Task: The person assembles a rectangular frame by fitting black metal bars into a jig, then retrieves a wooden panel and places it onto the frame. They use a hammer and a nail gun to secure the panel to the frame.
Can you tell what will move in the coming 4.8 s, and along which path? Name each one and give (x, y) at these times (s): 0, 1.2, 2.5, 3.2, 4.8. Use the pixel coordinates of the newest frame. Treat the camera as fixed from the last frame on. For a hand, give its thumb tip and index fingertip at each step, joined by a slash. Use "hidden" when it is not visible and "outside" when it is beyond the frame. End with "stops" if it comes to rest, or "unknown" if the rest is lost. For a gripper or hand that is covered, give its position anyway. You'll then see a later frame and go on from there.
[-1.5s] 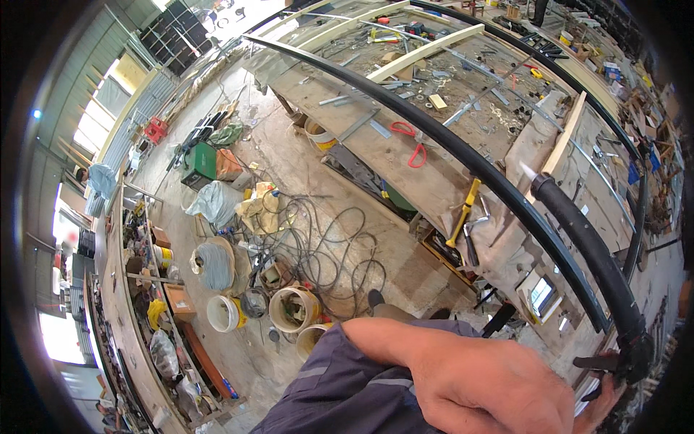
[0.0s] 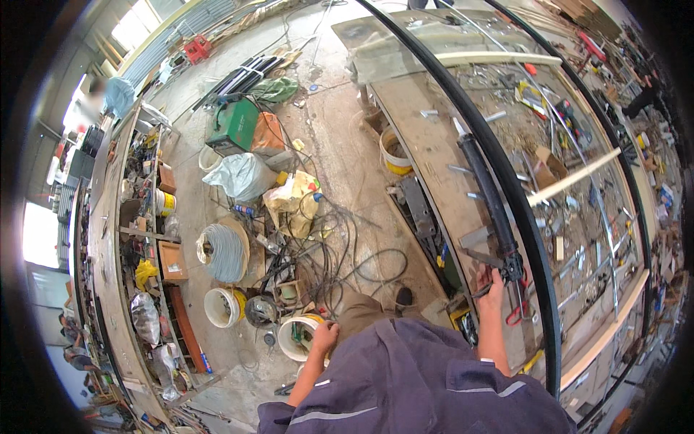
left hand: (336, 324)/(335, 324) (285, 192)/(283, 197) (270, 89)/(271, 93) (271, 59)/(271, 63) (300, 61)/(300, 63)
right hand: (497, 269)/(490, 264) (367, 91)/(368, 92) (322, 49)/(327, 53) (323, 38)/(325, 41) (315, 38)/(315, 41)

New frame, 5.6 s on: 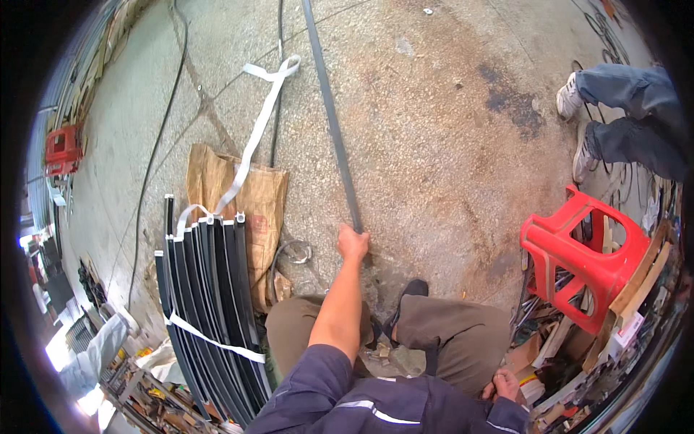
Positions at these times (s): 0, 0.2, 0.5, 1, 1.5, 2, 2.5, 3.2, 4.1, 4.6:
long grey metal strip: (325, 92) (342, 76) outside hidden hidden hidden hidden hidden hidden hidden
left hand: (364, 235)/(353, 232) (386, 248)/(378, 248) (423, 337)/(413, 333) unknown
right hand: (499, 376)/(495, 376) (494, 389)/(488, 389) (491, 414)/(483, 393) outside unknown

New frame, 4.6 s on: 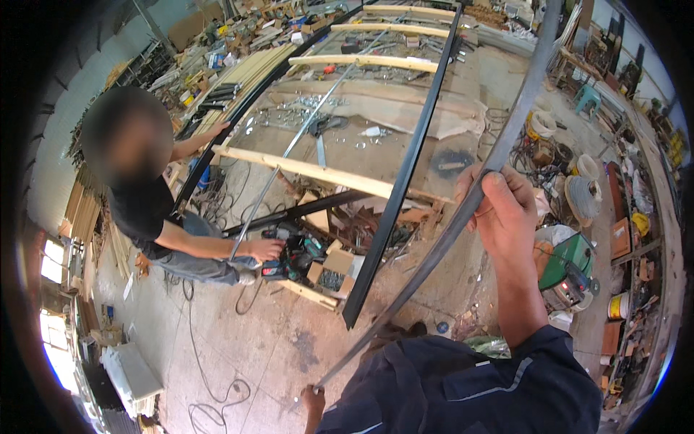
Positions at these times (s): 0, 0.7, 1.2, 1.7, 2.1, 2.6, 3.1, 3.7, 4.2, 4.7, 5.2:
long grey metal strip: (461, 217) (403, 124) (348, 72) (377, 89) (366, 91) (346, 80) (323, 103) (301, 138) stops
left hand: (323, 388)/(315, 387) (305, 409)/(303, 413) (283, 245)/(276, 251) (350, 159)/(341, 152) (274, 326)/(270, 324) (257, 235)/(250, 237) (262, 205)/(252, 208) (277, 245)/(260, 244) (375, 380)/(379, 382) (406, 394)/(409, 393) (401, 395)/(405, 396)
right hand: (496, 170)/(474, 174) (408, 70)/(404, 74) (361, 42)/(355, 44) (373, 79)/(369, 80) (373, 82)/(369, 84) (363, 86)/(362, 88) (403, 95)/(400, 95) (389, 113)/(384, 114) (369, 144)/(364, 147) (285, 274)/(282, 278) (262, 343)/(263, 344)

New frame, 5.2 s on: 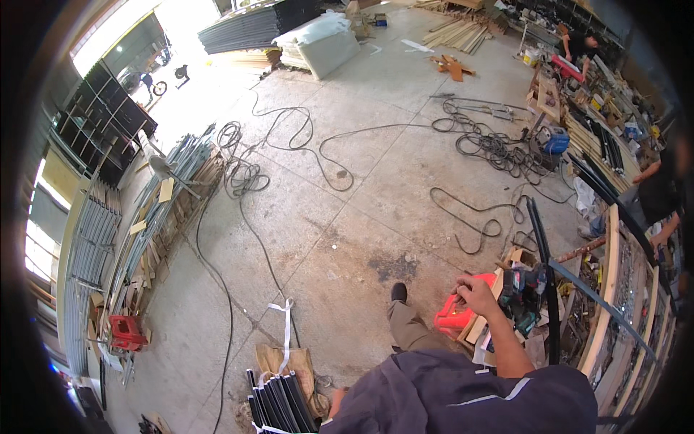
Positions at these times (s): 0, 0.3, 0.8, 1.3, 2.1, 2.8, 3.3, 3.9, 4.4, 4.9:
left hand: (354, 388)/(348, 388) (344, 341)/(340, 342) (343, 231)/(339, 237) (335, 123)/(333, 130) (330, 97)/(328, 101) (323, 62)/(322, 67) (315, 53)/(309, 60) (274, 25)/(275, 28) (307, 48)/(300, 48) (303, 47)/(303, 47)
right hand: (462, 288)/(456, 285) (455, 258)/(451, 258) (444, 177)/(441, 179) (448, 166)/(447, 170) (382, 62)/(382, 65) (374, 40)/(374, 42) (365, 36)/(365, 38) (353, 29)/(355, 33) (338, 38)/(339, 40) (327, 38)/(328, 41)

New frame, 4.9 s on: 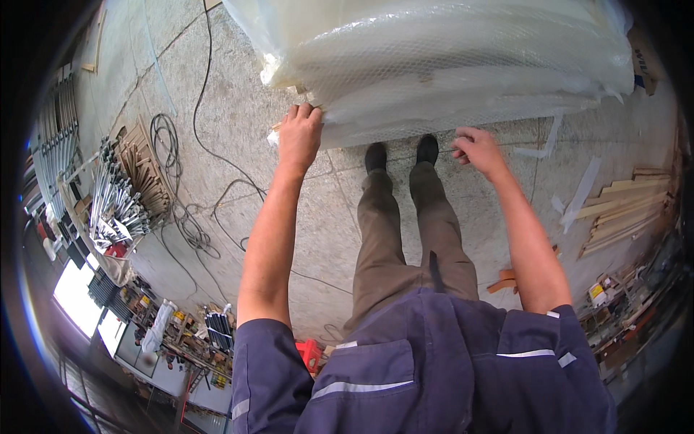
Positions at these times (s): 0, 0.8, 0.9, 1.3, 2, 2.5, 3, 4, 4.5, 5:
thin wooden panel: hidden (427, 84) (427, 84) (427, 84) (427, 84) (427, 84) (427, 84) (437, 101) (441, 108) (434, 105)
translucent bubble wrap sheet: (445, 87) (434, 44) (433, 41) (429, 30) stops
white foam wrapping sheet: hidden (408, 93) (409, 90) (415, 90) (404, 95) (428, 113) (437, 119) (424, 130) stops
left hand: (319, 124)/(317, 117) (351, 136)/(344, 123) (348, 126)/(341, 108) (344, 123)/(342, 118) (361, 124)/(357, 106) (354, 135)/(352, 131) (380, 128)/(377, 130) (379, 111)/(383, 126) (399, 135)/(395, 122) (401, 125)/(407, 107)

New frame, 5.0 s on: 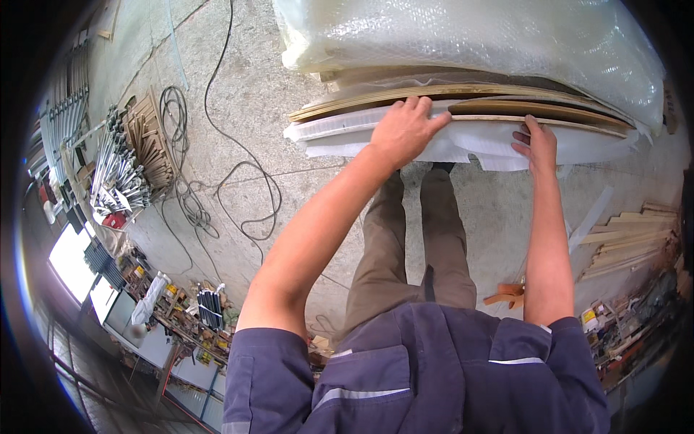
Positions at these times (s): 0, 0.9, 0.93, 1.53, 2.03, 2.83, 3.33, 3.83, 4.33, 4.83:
thin wooden panel: (472, 117) (442, 122) (441, 122) (445, 120) (488, 152) (517, 136) (633, 253) hidden (361, 305) (356, 429)
white foam wrapping sheet: (450, 141) (434, 151) (434, 151) (468, 159) stops
left hand: (429, 131)/(438, 113) (300, 151)/(295, 142) (302, 152)/(297, 142) (345, 155)/(338, 142) (394, 160)/(392, 152) (381, 151)/(373, 143) (341, 252)/(303, 244) unknown
right hand: (527, 115)/(524, 122) (532, 118)/(530, 125) (533, 118)/(531, 125) (531, 120)/(528, 126) (529, 143)/(523, 148) (576, 128)/(564, 137) unknown

